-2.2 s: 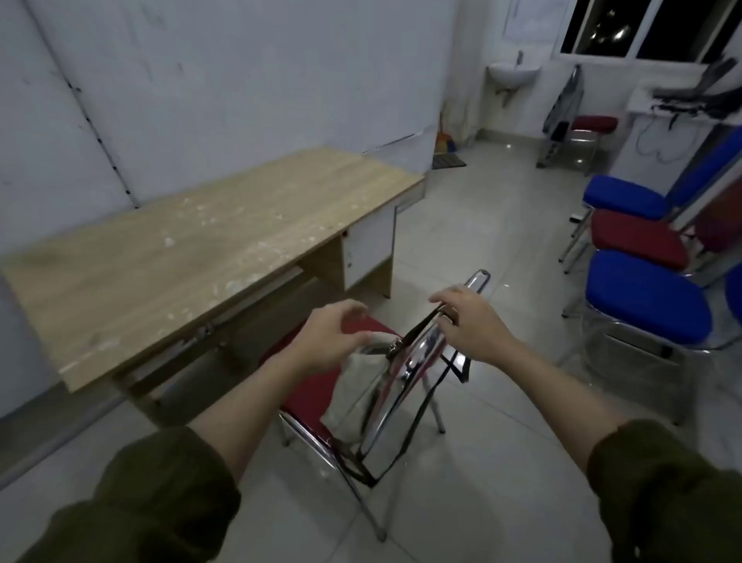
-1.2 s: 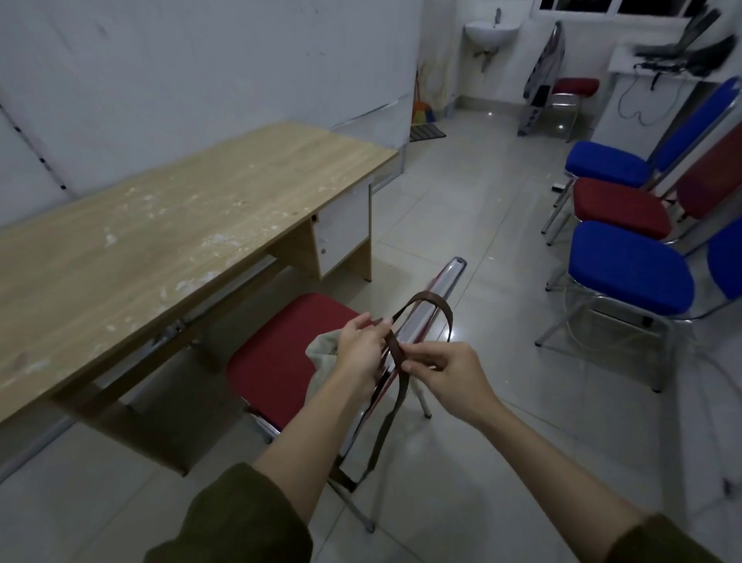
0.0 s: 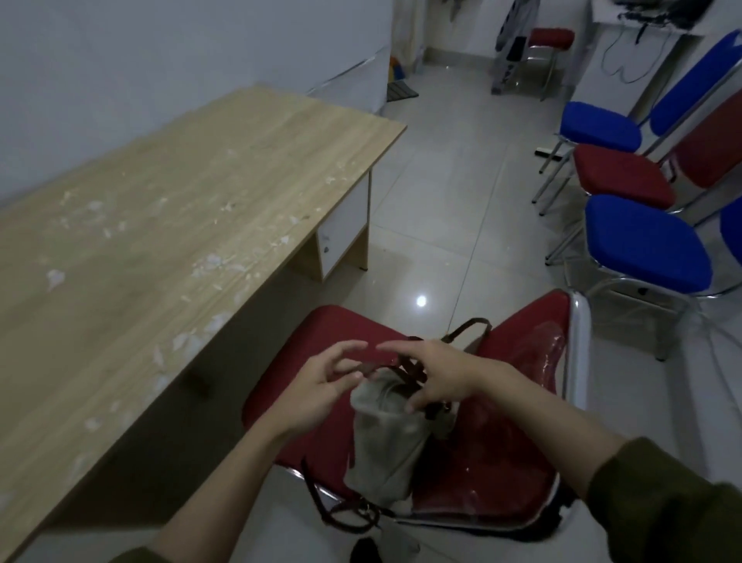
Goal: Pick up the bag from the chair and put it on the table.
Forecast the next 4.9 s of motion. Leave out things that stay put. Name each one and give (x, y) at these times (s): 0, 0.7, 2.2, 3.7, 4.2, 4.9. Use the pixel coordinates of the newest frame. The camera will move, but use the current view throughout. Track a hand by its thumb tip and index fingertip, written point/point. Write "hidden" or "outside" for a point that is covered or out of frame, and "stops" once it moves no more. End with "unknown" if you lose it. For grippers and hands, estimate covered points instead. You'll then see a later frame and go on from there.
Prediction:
beige canvas bag with brown straps: (388, 439) (397, 422) outside outside outside outside
left hand: (361, 374)/(372, 346) (429, 411)/(431, 417) outside outside outside outside
right hand: (405, 409)/(377, 355) (493, 358)/(470, 340) outside outside outside outside

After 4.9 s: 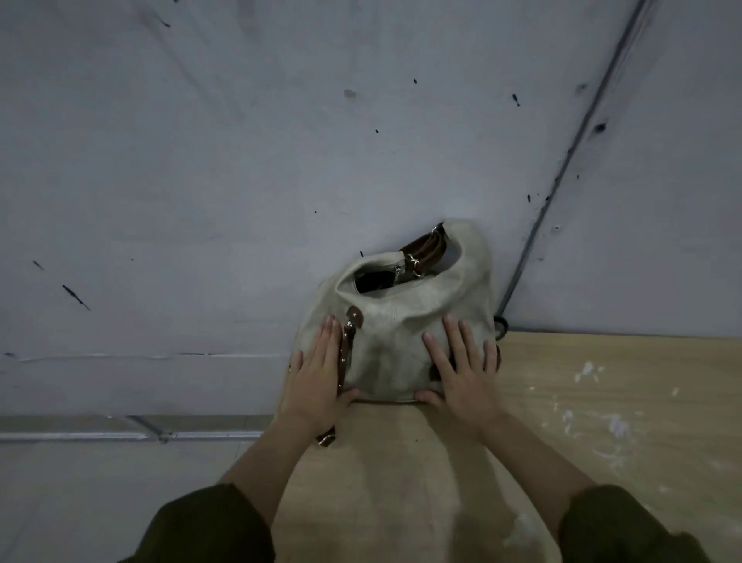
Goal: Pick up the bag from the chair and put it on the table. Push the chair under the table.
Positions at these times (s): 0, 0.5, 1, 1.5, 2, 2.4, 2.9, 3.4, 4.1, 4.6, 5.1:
beige canvas bag with brown straps: (398, 331) (430, 368) stops
left hand: (364, 388)/(330, 317) (331, 507)/(325, 422) outside unknown
right hand: (410, 386)/(424, 327) (505, 517)/(495, 456) outside unknown

